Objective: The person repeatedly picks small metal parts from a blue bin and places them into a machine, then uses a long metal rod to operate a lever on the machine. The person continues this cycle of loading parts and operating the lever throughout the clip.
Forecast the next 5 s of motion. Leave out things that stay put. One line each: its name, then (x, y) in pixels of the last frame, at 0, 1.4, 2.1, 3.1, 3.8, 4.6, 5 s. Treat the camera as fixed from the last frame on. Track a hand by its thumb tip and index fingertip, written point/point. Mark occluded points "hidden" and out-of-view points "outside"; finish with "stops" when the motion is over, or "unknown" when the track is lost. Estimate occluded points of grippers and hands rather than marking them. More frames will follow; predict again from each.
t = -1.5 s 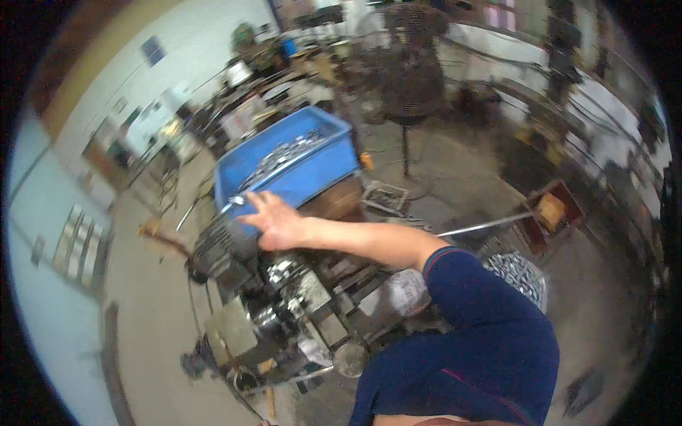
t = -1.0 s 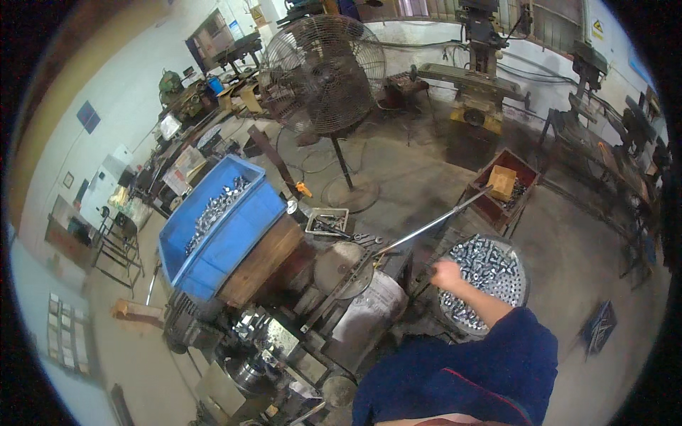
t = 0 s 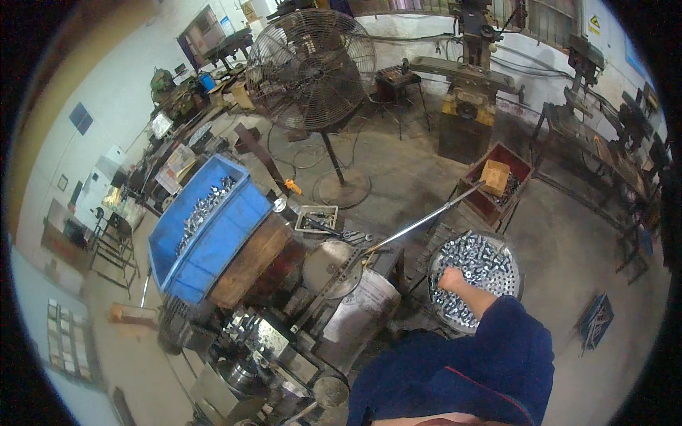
small shiny metal part: (439, 277) (295, 387) (253, 360) (248, 358) (248, 365) stops
left hand: outside (298, 386)/(308, 383) outside outside outside (305, 422)/(303, 424) outside
right hand: (441, 282)/(447, 279) (322, 389)/(308, 390) (263, 356)/(259, 352) (254, 360)/(254, 353) (291, 338)/(284, 336) (389, 267)/(381, 256) (418, 225)/(422, 219)

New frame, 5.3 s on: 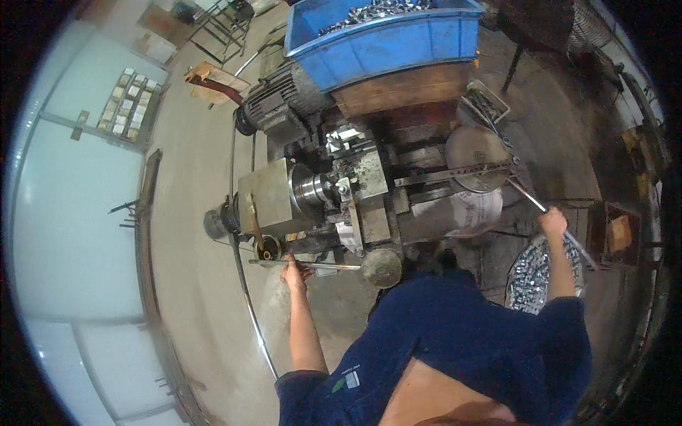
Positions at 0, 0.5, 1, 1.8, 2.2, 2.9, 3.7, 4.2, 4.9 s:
long bent steel clamping lever: (245, 293) (245, 293) (245, 293) (245, 293) (245, 293) (245, 293) (261, 288) (253, 274) (255, 274)
straight steel feed lever on a disc: (551, 218) (535, 241) (558, 190) (565, 181) stops
thin dark lever with black grip: (502, 216) (502, 216) (502, 216) (475, 233) (466, 229) hidden hidden hidden hidden
lathe carriage with tool post: (363, 177) (361, 175) (361, 176) (380, 172) (379, 171) (368, 173) stops
small shiny metal part: (329, 186) (329, 186) (329, 186) (329, 186) (329, 186) (331, 178) (334, 168) hidden hidden
left hand: (288, 256)/(296, 262) (290, 254)/(296, 260) (297, 253)/(299, 261) (325, 265)/(320, 264) (329, 267)/(325, 268) (247, 327)/(247, 329) (290, 322)/(289, 326) (284, 302)/(284, 303) (272, 302)/(274, 302)
right hand: (545, 216)/(549, 214) (527, 241)/(532, 237) (550, 190)/(555, 178) (508, 245)/(513, 232) (511, 231)/(513, 219) (335, 198)/(335, 190) (349, 178)/(351, 171) (411, 174)/(397, 153) (528, 262)/(533, 252)

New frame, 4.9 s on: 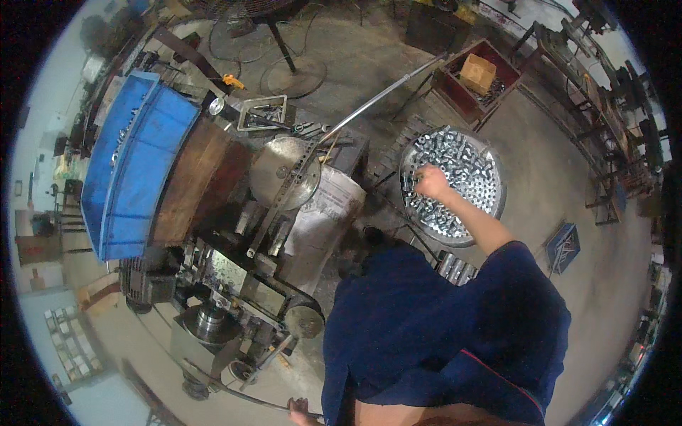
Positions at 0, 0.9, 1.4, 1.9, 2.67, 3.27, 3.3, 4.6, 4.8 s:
long bent steel clamping lever: (250, 398) (253, 400) (264, 408) (273, 411) (277, 416) outside outside (266, 418) (266, 418)
small shiny metal part: hidden (405, 160) (334, 121) (215, 313) (209, 293) (209, 288) (209, 287) (220, 302) (220, 302)
left hand: (288, 399)/(290, 398) (292, 400)/(294, 400) (293, 398)/(298, 398) (305, 396)/(302, 401) (316, 400)/(317, 399) outside outside (293, 345)/(291, 345) (286, 351)/(285, 354)
right hand: (419, 186)/(416, 174) (404, 159)/(411, 160) (356, 146)/(339, 141) (238, 311)/(228, 311) (220, 300)/(218, 294) (211, 292)/(211, 287) (212, 291)/(212, 286) (347, 186)/(338, 178) (363, 140)/(353, 121)

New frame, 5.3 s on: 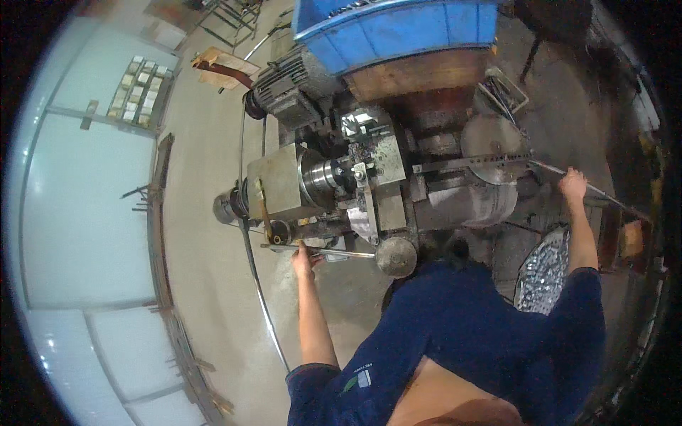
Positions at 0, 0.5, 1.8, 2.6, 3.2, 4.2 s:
long bent steel clamping lever: (259, 290) (259, 290) (259, 290) (259, 290) (259, 290) (274, 283)
straight steel feed lever on a disc: (584, 185) (551, 238) (579, 191) stops
thin dark lever with black grip: hidden hidden (521, 227) (524, 209) hidden hidden
small shiny metal part: (347, 170) (347, 170) (347, 170) (347, 170) (351, 166) (352, 154)
left hand: (299, 242)/(308, 248) (300, 241)/(306, 244) (320, 263)/(319, 264) (338, 254)/(335, 254) (254, 293)/(254, 292) (298, 300)/(295, 303)
right hand: (563, 182)/(570, 174) (540, 233)/(548, 228) (549, 202)/(561, 175) (532, 216)/(533, 205) (361, 175)/(355, 166) (359, 165)/(359, 156)

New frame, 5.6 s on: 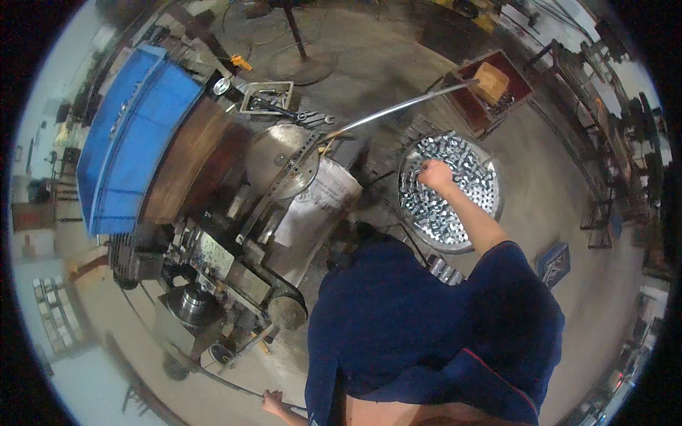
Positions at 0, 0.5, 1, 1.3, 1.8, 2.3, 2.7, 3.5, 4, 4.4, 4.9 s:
long bent steel clamping lever: (229, 384) (250, 393) (241, 390) (240, 391) (283, 409) (264, 403) (243, 413) (242, 407) stops
straight steel feed lever on a disc: (400, 106) (400, 106) (400, 106) (400, 106) (400, 106) (400, 106) (400, 106) (400, 106) (392, 107) (396, 116) (405, 172)
lathe carriage with tool post: (213, 258) (213, 258) (213, 258) (213, 258) (213, 258) (213, 258) (213, 258) (213, 258) (233, 238) (230, 246) (228, 247)
small shiny metal part: (420, 169) (417, 162) (393, 159) (223, 258) (197, 282) (194, 284) (195, 277) (198, 292) stops
left hand: (265, 391)/(271, 392) (269, 391)/(273, 392) (273, 386)/(275, 387) (270, 384)/(273, 384) (315, 394)/(313, 395) (290, 389)/(290, 388) (273, 416)/(270, 418) (277, 331)/(275, 332) (258, 352)/(257, 351) (238, 346)/(247, 345) (239, 348)/(248, 348)
right hand: (424, 178)/(425, 170) (422, 181)/(423, 174) (395, 160)/(397, 165) (248, 251)/(238, 252) (208, 278)/(205, 274) (199, 279)/(197, 271) (204, 276)/(201, 268) (299, 214)/(290, 205) (394, 114)/(392, 99) (399, 121)/(402, 114) (406, 177)/(410, 169)

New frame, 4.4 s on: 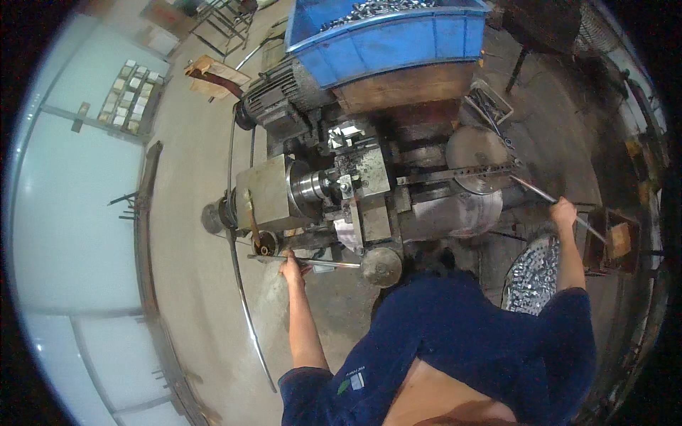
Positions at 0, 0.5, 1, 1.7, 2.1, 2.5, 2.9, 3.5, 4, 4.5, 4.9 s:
long bent steel clamping lever: (242, 298) (242, 298) (242, 298) (242, 298) (242, 298) (242, 298) (242, 298) (251, 304) (262, 290) (256, 283) (261, 289)
straight steel feed lever on a disc: (558, 204) (536, 247) (547, 225) (567, 192) (567, 192) (567, 192) (567, 192) (567, 192) (567, 192) (567, 192) hidden
thin dark lever with black grip: hidden hidden hidden (497, 235) (506, 252) (502, 215) hidden hidden hidden hidden hidden
lathe carriage with tool post: (365, 175) (362, 174) (356, 177) (376, 172) (384, 170) (380, 170) (365, 170) stops
small shiny metal part: (327, 184) (327, 184) (327, 184) (327, 184) (327, 184) (327, 184) (327, 184) (327, 182) (331, 180) (360, 21) hidden
left hand: (289, 250)/(294, 256) (287, 252)/(293, 259) (297, 252)/(301, 260) (307, 269)/(303, 271) (329, 261)/(325, 262) (329, 264)/(322, 261) (277, 283)/(277, 280) (261, 340)/(273, 345) (293, 328)/(290, 332) (286, 302)/(287, 299) (283, 302)/(282, 301)
right hand: (555, 209)/(559, 206) (530, 251)/(536, 248) (543, 230)/(550, 222) (514, 230)/(525, 208) (512, 259)/(516, 252) (512, 222)/(514, 210) (364, 184)/(357, 172) (337, 196)/(336, 183) (343, 192)/(343, 182) (394, 63)/(366, 33) (508, 151)/(502, 134)

